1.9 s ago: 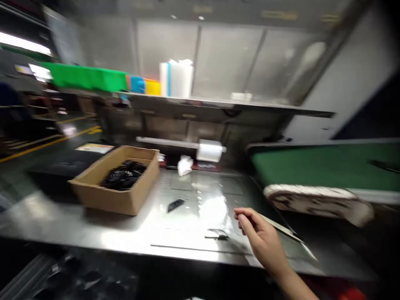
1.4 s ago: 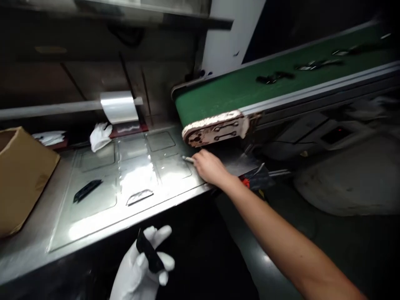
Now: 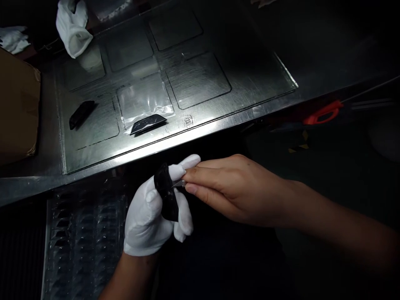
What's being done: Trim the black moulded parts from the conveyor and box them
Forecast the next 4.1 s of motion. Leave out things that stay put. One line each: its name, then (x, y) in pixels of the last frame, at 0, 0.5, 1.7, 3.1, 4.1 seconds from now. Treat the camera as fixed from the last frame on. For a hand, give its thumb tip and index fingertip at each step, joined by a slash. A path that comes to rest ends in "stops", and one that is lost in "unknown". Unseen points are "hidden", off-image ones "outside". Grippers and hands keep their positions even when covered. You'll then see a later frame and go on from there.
cream utility knife marked A06: (181, 183) (183, 199) (189, 167) (190, 188) (189, 186)
black moulded plastic part: (166, 192) (166, 185) (178, 191) (167, 182) (161, 175)
left hand: (152, 186)/(185, 168) (151, 181)/(180, 168) (171, 188)/(192, 177) (165, 180)/(174, 163) (156, 172)/(165, 163)
right hand: (190, 191)/(178, 189) (193, 203)/(173, 193) (207, 167)/(197, 167) (209, 190)/(198, 190) (205, 188)/(206, 193)

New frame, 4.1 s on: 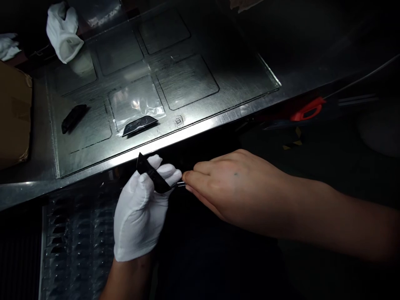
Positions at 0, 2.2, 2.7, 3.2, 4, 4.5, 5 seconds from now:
cream utility knife marked A06: (182, 184) (232, 75) (232, 75) (232, 75) (232, 75) (232, 75) (227, 76)
black moulded plastic part: (152, 174) hidden hidden (207, 178) (145, 165) (104, 96) (112, 97)
orange air blow gun: (308, 110) hidden hidden (337, 106) (310, 110) stops

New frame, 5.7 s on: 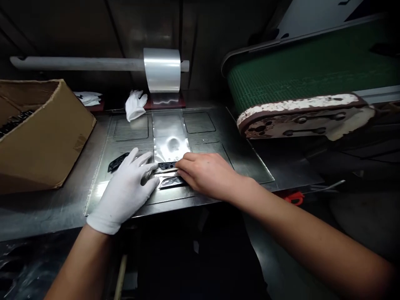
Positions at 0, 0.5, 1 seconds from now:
cream utility knife marked A06: (236, 166) (233, 167) (234, 157)
black moulded plastic part: (166, 167) (172, 165) (183, 166)
left hand: (161, 178)/(161, 170) (160, 177)/(160, 168) (175, 181)/(183, 173)
right hand: (181, 171)/(183, 173) (243, 167)/(238, 165) (249, 164)/(240, 153)

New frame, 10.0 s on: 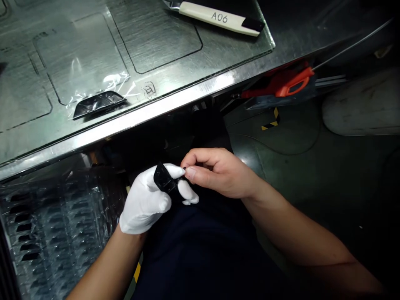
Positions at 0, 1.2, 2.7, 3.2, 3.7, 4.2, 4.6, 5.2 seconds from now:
cream utility knife marked A06: (216, 17) (216, 17) (216, 17) (216, 17) (198, 5) (165, 161) (167, 164) (166, 177)
black moulded plastic part: (168, 183) (178, 166) hidden hidden (160, 174) (144, 170) (148, 173) (146, 179)
small black plastic sprue: (185, 168) (193, 163) (44, 126) hidden hidden hidden hidden hidden
left hand: (170, 195)/(180, 172) (183, 178)/(181, 159) unknown
right hand: (182, 173)/(186, 179) (186, 168)/(189, 167) (67, 137)/(55, 139) unknown

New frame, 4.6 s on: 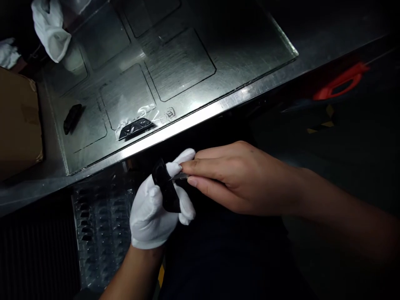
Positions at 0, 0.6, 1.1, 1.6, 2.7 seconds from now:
cream utility knife marked A06: (184, 177) (183, 188) (184, 190) (181, 197) (179, 201)
black moulded plastic part: (166, 186) (164, 190) (165, 194) (160, 200) (152, 195)
left hand: (158, 185)/(180, 165) (153, 185)/(176, 171) (154, 188)/(178, 175) (150, 195)/(174, 183) (139, 191)/(164, 178)
right hand: (192, 181)/(176, 178) (193, 191)/(174, 184) (194, 196)/(174, 189) (189, 203)/(170, 195) (186, 209)/(168, 200)

